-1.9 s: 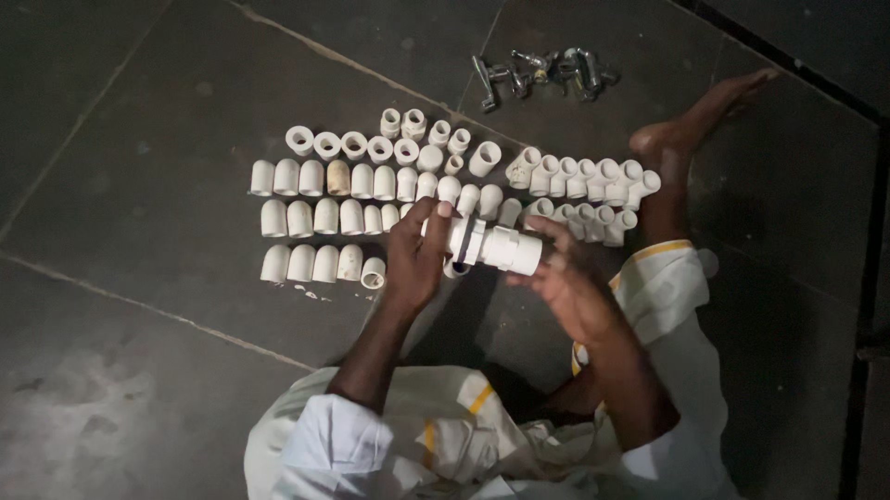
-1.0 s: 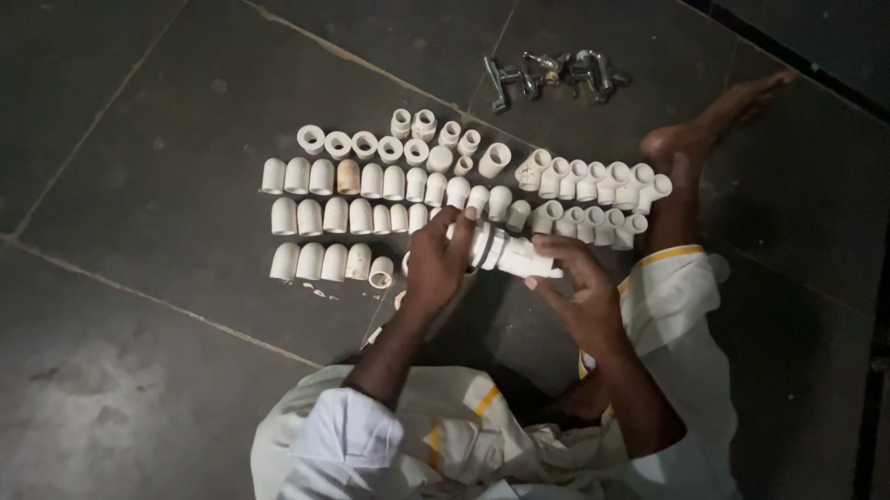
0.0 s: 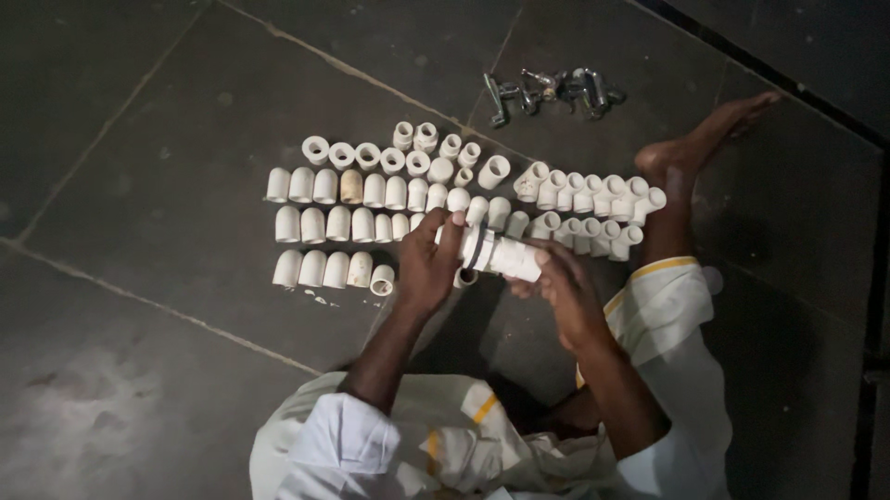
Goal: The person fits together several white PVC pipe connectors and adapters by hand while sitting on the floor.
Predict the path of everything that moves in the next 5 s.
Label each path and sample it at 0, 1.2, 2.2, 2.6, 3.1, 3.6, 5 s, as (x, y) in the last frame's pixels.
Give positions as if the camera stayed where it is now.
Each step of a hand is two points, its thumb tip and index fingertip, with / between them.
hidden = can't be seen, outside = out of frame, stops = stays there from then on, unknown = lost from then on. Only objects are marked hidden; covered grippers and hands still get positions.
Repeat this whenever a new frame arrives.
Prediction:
white PVC tank connector with black washer: (470, 247) (461, 241) (484, 258) (476, 259) (474, 255) (474, 253) (495, 260)
white PVC lock nut: (487, 251) (476, 245) (500, 270) (491, 269) (491, 262) (491, 260) (512, 267)
white PVC threaded adapter: (519, 261) (510, 318) stops
left hand: (459, 215)/(464, 235) (447, 208)/(453, 229) (484, 233)/(480, 242) (467, 223)/(476, 241) (465, 222)/(471, 245) (462, 219)/(475, 241) (484, 242)/(486, 248)
right hand: (536, 251)/(517, 242) (506, 323)/(512, 304) (518, 268)/(499, 248) (481, 286)/(501, 253) (484, 291)/(517, 234) (501, 280)/(511, 256) (527, 264)/(509, 248)

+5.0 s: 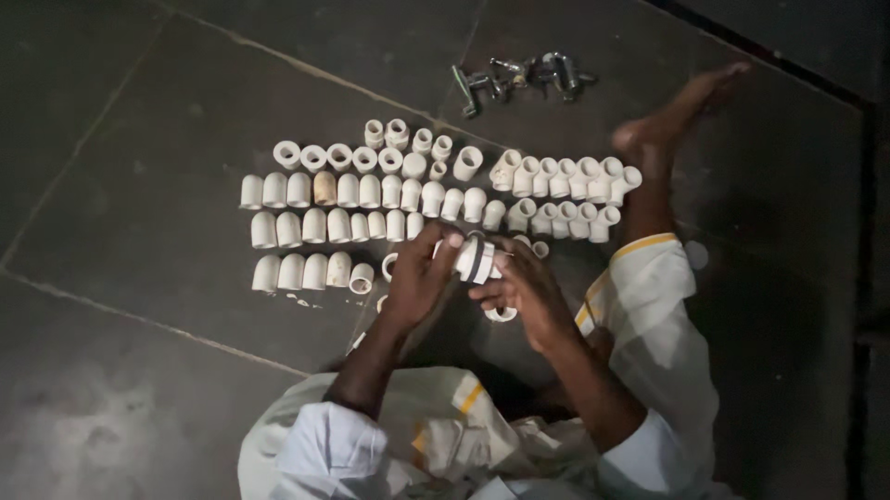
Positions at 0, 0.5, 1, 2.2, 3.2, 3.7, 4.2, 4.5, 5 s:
white PVC tank connector with black washer: (469, 257) (457, 256) (458, 253) (480, 264) (482, 264) (490, 261) (485, 260) stops
white PVC lock nut: (487, 262) (477, 262) (476, 258) (506, 268) (507, 264) (514, 266) (509, 267) (499, 268) (498, 267)
left hand: (455, 239)/(459, 245) (446, 233)/(455, 240) (444, 232)/(451, 241) (487, 295)/(486, 242) (485, 296)/(482, 245) (486, 270)/(485, 241) (478, 260)/(475, 243) (467, 247)/(474, 245) (467, 246)/(474, 247)
right hand: (501, 259)/(485, 243) (479, 272)/(484, 229) (476, 286)/(501, 221) (501, 291)/(510, 243) (503, 292)/(511, 243) (523, 266)/(514, 244) (509, 282)/(517, 234) (496, 299)/(508, 246) (493, 299)/(504, 250)

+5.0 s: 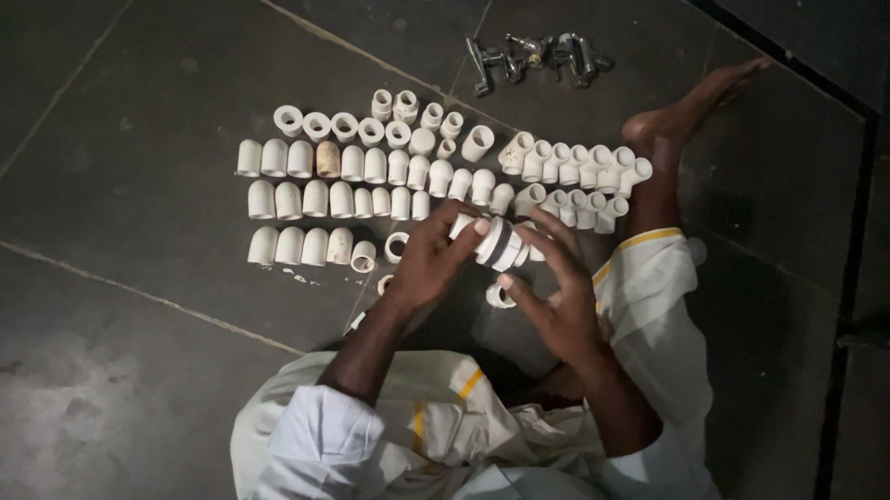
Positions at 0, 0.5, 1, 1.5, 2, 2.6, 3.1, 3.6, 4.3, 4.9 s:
right hand: (506, 282)/(520, 233) (500, 284)/(509, 246) (513, 262)/(524, 230) (511, 253)/(516, 216) (506, 271)/(518, 227) (513, 263)/(521, 216) (517, 250)/(508, 225) (506, 272)/(518, 222) (512, 269)/(518, 224) (523, 254)/(518, 224)

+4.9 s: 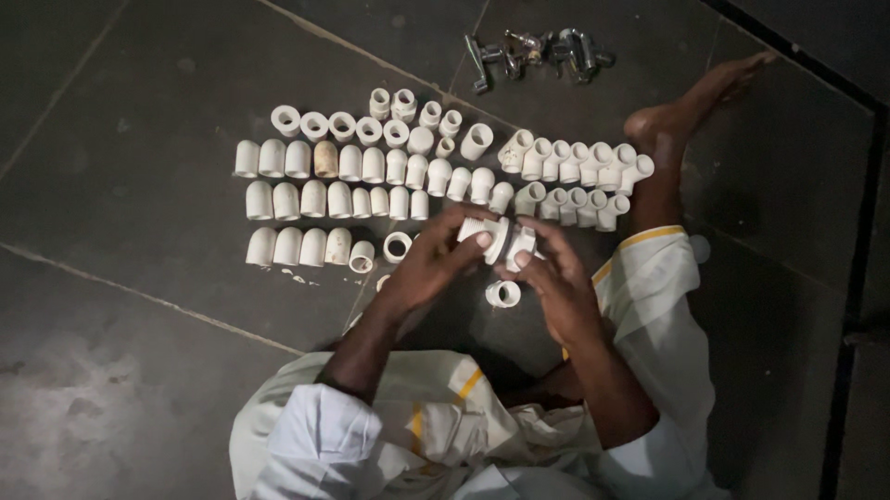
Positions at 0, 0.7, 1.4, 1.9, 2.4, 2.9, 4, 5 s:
right hand: (523, 255)/(518, 225) (521, 261)/(524, 220) (514, 258)/(516, 219) (515, 269)/(526, 222) (510, 272)/(522, 223) (507, 272)/(526, 219) (515, 252)/(513, 220) (508, 268)/(520, 224)

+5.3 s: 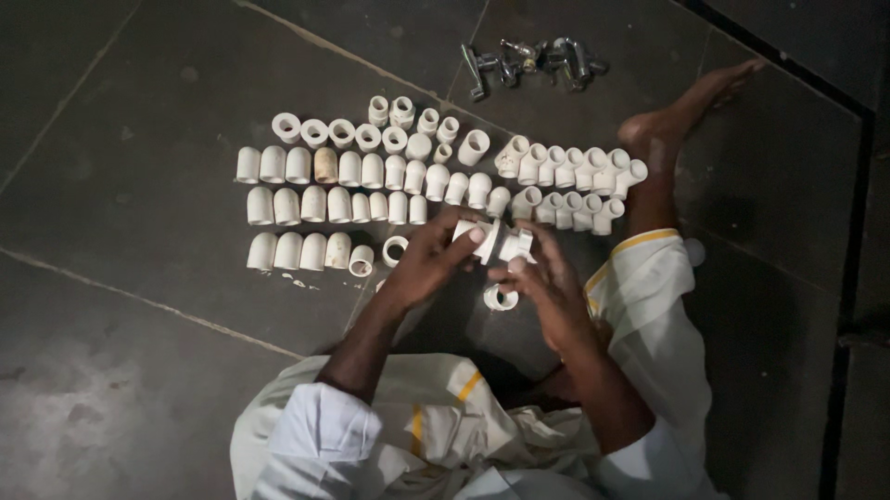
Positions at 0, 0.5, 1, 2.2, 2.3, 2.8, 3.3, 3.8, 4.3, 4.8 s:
white PVC tank connector with black washer: (488, 242) (487, 246) (486, 249) (486, 298) (486, 302) (464, 307) (464, 303) (470, 286) (458, 258) (451, 251)
white PVC lock nut: (517, 247) (518, 251) (517, 258) (533, 311) (531, 310) (501, 313) (498, 294) (502, 287) (487, 256) (500, 238)
left hand: (481, 234)/(488, 223) (479, 237)/(487, 229) (479, 240)/(484, 238) (476, 298)/(479, 284) (478, 300)/(481, 289) (451, 303)/(454, 305) (459, 308)/(454, 293) (464, 287)/(457, 272) (451, 262)/(443, 245) (435, 252)/(436, 244)
right hand: (511, 270)/(523, 223) (507, 277)/(528, 223) (499, 286)/(520, 236) (540, 334)/(544, 286) (532, 339)/(541, 281) (500, 334)/(507, 304) (501, 327)/(501, 278) (507, 309)/(506, 259) (492, 276)/(494, 233) (503, 254)/(503, 219)

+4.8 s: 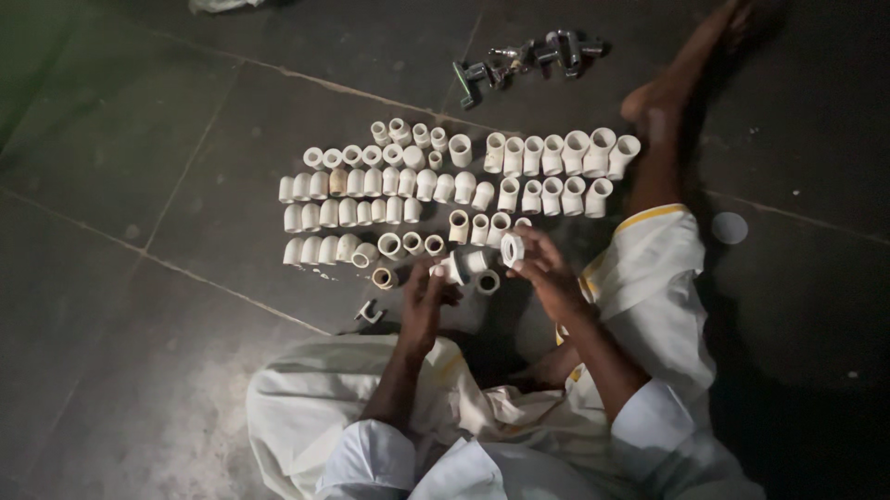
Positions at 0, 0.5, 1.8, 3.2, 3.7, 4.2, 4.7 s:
white PVC tank connector with black washer: (459, 267) (459, 277) (465, 294) (612, 227) (603, 234) (616, 228) (598, 225)
white PVC lock nut: (512, 250) (511, 275) (505, 280) (627, 261) (622, 267) (634, 263) (617, 260)
left hand: (439, 269)/(448, 263) (436, 273)/(455, 271) (466, 305)/(460, 283) (580, 328)/(548, 317) (526, 301)/(502, 298) (501, 306)/(466, 288) (460, 289)/(442, 274)
right hand: (514, 265)/(515, 232) (503, 277)/(492, 255) (504, 280)/(504, 265) (648, 238)/(631, 230) (642, 241)/(624, 234) (658, 238)/(643, 230) (639, 228)/(622, 224)

